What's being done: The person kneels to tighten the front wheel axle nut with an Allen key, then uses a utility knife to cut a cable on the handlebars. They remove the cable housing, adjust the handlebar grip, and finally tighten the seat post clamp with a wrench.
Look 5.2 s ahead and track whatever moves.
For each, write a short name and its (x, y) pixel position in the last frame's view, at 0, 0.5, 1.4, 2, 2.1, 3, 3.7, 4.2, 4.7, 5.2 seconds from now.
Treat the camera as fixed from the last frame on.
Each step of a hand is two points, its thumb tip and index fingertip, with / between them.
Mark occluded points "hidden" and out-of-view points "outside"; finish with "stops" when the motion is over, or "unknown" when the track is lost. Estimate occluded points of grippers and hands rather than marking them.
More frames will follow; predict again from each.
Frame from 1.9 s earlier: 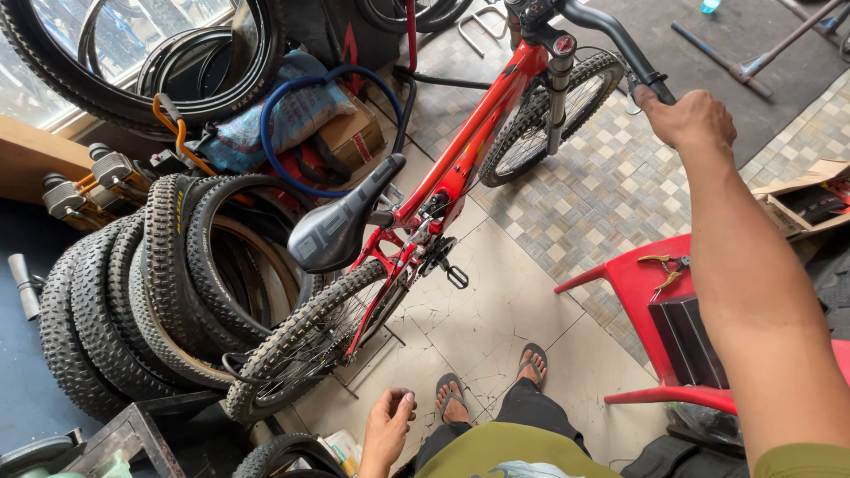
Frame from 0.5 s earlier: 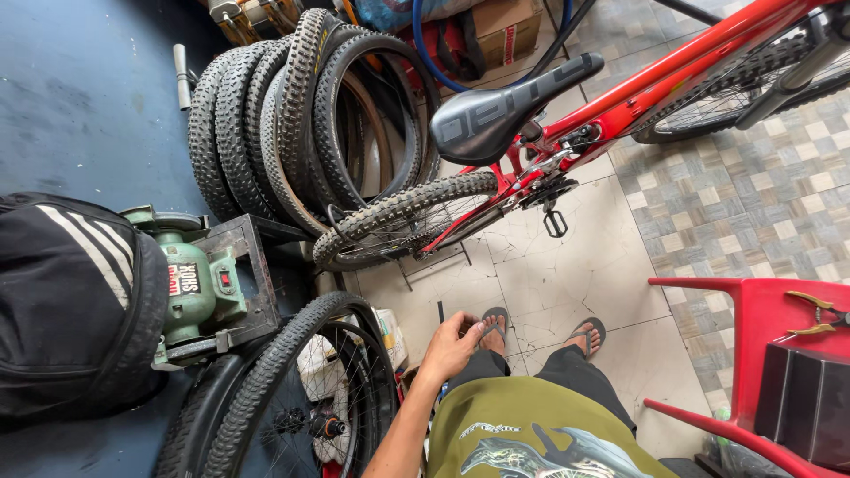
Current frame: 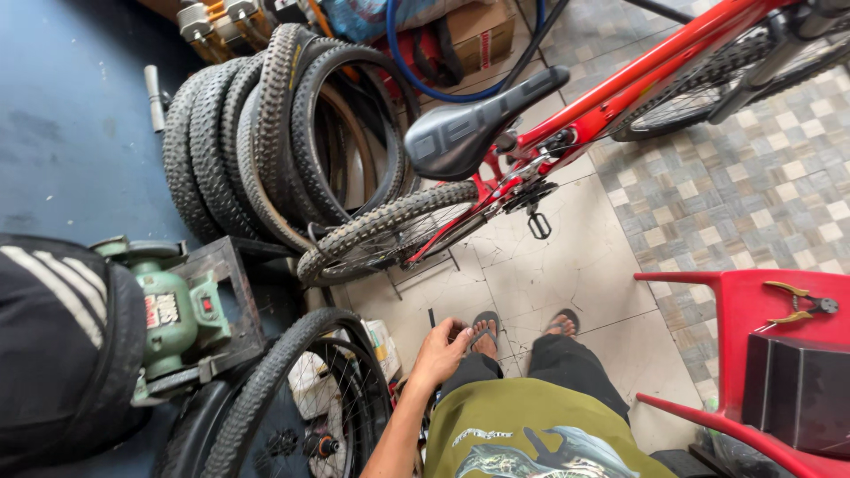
red mountain bike: hidden (550, 158) (586, 125) (751, 25) (767, 18) (780, 17) (761, 36) (613, 94) (539, 160) (490, 176)
left hand: (469, 330)/(467, 331) (459, 282)/(459, 284) (501, 210)/(495, 212) outside outside outside outside (614, 167)/(613, 161) (417, 254)/(392, 212) (425, 350)/(403, 330)

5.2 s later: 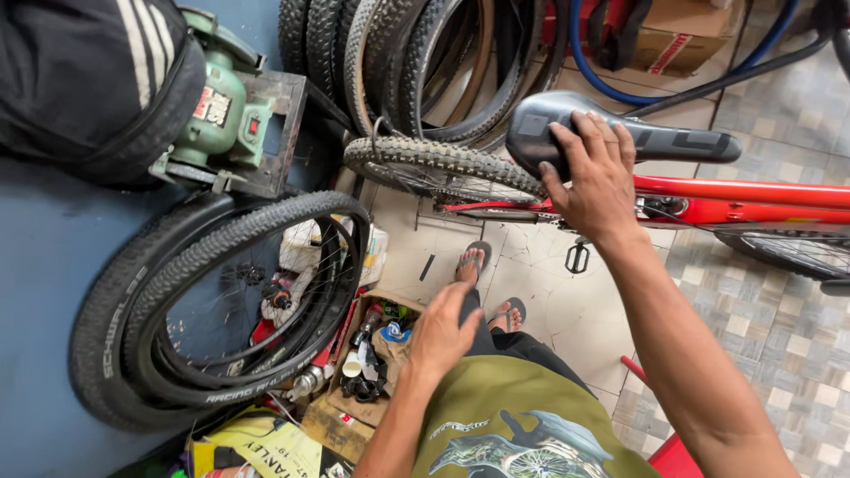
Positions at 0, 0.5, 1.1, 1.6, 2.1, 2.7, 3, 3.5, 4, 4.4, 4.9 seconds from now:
red mountain bike: (657, 197) (666, 193) (678, 184) (697, 173) (698, 177) (692, 161) (697, 175) (835, 181) outside outside outside
left hand: (478, 310)/(468, 280) (498, 319)/(489, 289) (496, 324)/(489, 299) (500, 319)/(497, 293) (503, 312)/(499, 287) (568, 243)/(569, 229) (594, 186)/(591, 165) (600, 183)/(605, 178) (621, 193)/(615, 197) (821, 246)/(803, 246) outside
right hand: (543, 166)/(557, 124) (548, 166)/(558, 119) (568, 171)/(558, 115) (585, 154)/(566, 124) (589, 159)/(568, 135) (704, 149)/(699, 122) outside outside outside outside outside

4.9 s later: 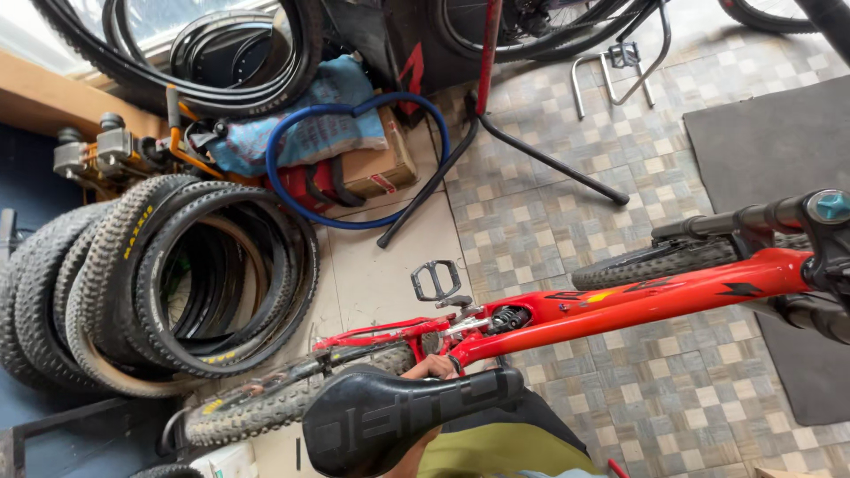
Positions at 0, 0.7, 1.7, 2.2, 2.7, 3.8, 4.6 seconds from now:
red mountain bike: (518, 329) (607, 313) outside (846, 272) outside outside outside
left hand: (454, 380)/(446, 382) (517, 355)/(509, 345) (653, 291)/(646, 282) (701, 246)/(695, 234) (780, 182)/(772, 171) outside outside
right hand: (701, 270)/(733, 234) (759, 249)/(783, 231) outside outside outside unknown

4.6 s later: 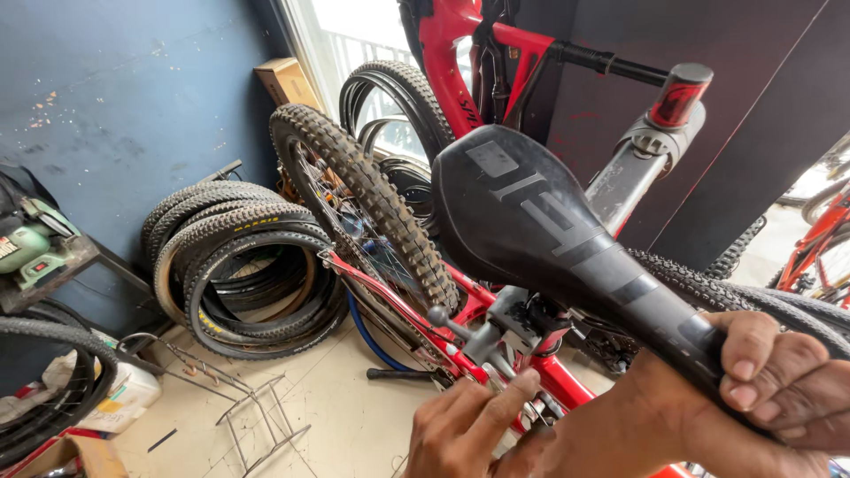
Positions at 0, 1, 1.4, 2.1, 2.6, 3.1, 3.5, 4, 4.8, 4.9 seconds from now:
left hand: (545, 433)/(522, 366) (507, 421)/(496, 341) (485, 402)/(481, 330) (514, 428)/(476, 318) (515, 399)/(481, 299) (504, 369)/(465, 289) (494, 393)/(506, 366) (456, 320)/(439, 297) (490, 361)/(485, 325) (459, 327)/(471, 309)
right hand: outside/(787, 418) outside/(814, 408) outside/(793, 400) (834, 396)/(777, 392) outside/(795, 398) (841, 402)/(790, 412) (849, 404)/(795, 414) (834, 417)/(786, 417) (847, 403)/(777, 404) outside/(780, 410)

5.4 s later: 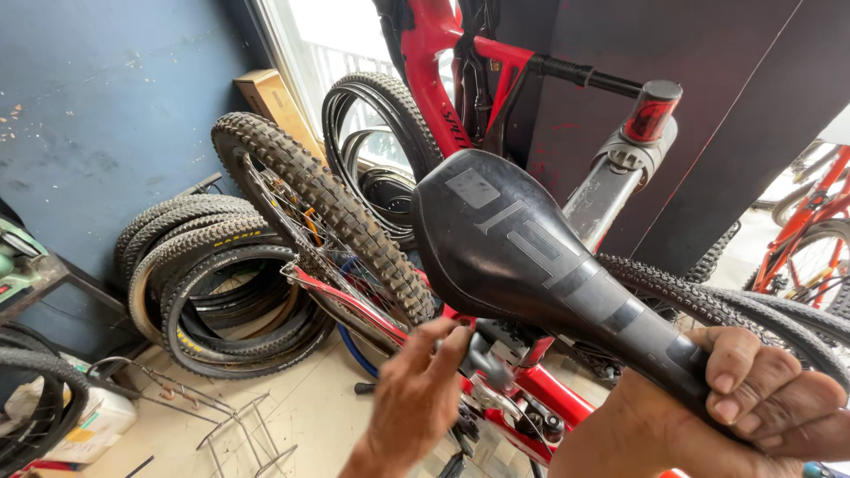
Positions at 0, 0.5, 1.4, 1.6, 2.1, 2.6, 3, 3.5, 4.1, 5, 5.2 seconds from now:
left hand: (477, 359)/(471, 327) (472, 364)/(481, 376) (500, 375)/(486, 344) (484, 380)/(494, 339) (466, 379)/(463, 344) (496, 379)/(489, 351) (474, 357)/(478, 332) (432, 349)/(480, 387) (513, 363)/(495, 348) (493, 348)/(492, 368) (510, 363)/(487, 348)
right hand: (844, 414)/(777, 426) (844, 435)/(787, 444) outside/(805, 447) outside/(795, 450) outside/(796, 450) outside/(798, 440) outside/(789, 431) outside/(816, 425) outside/(816, 413) outside/(800, 433) outside/(802, 440)

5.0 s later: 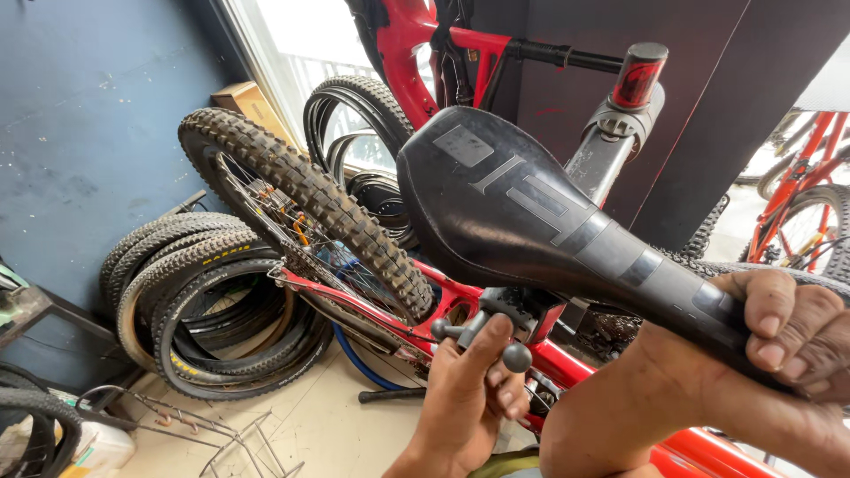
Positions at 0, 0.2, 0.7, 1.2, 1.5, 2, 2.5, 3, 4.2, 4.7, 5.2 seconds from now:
red mountain bike: (560, 365) (562, 365) (565, 371) (566, 368) (568, 366) (578, 374) (589, 383) (581, 387) (594, 410) (601, 423) (578, 434)
grey repair stand clamp handle: (475, 336) (482, 334) (484, 342) (482, 333) (485, 326) (515, 339) (495, 342) (478, 323) (474, 338) (474, 338) hidden
left hand: (498, 324)/(498, 346) (515, 339)/(492, 325) (444, 358)/(433, 335) (520, 335)/(491, 321) (492, 322)/(483, 319) (564, 397)/(510, 333) (573, 414)/(540, 356) (508, 369)/(520, 371) (543, 341)/(546, 338) (561, 353)/(557, 347) (529, 362)/(530, 364)
right hand: outside/(803, 381) outside/(806, 387) outside/(802, 400) outside/(807, 394) (799, 349)/(784, 381) unknown

